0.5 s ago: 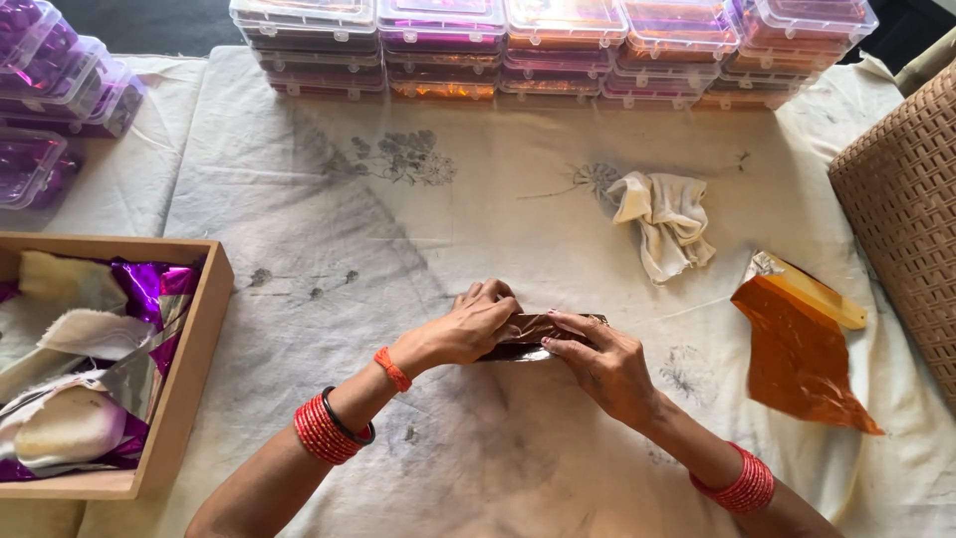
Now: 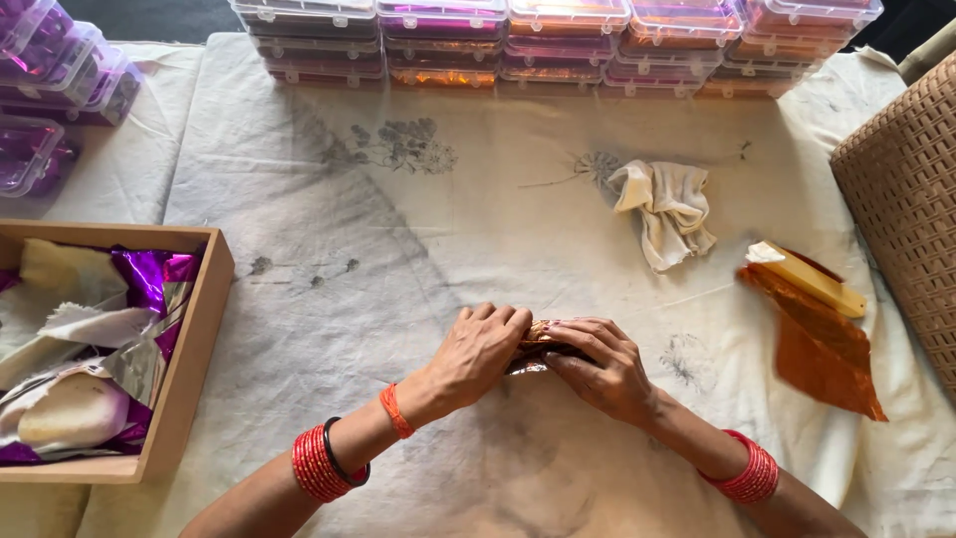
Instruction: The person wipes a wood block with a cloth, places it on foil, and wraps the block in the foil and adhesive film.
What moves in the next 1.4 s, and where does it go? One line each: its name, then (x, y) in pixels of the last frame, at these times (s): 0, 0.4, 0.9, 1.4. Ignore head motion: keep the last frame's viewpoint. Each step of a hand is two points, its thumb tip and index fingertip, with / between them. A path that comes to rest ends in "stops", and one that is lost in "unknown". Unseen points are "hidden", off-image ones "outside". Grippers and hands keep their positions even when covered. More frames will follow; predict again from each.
left hand: (517, 345)/(518, 328) (534, 386)/(528, 342) (484, 362)/(518, 346) (489, 350)/(519, 332)
right hand: (551, 359)/(549, 352) (549, 364)/(557, 359) (575, 368)/(567, 337) (590, 363)/(571, 320)

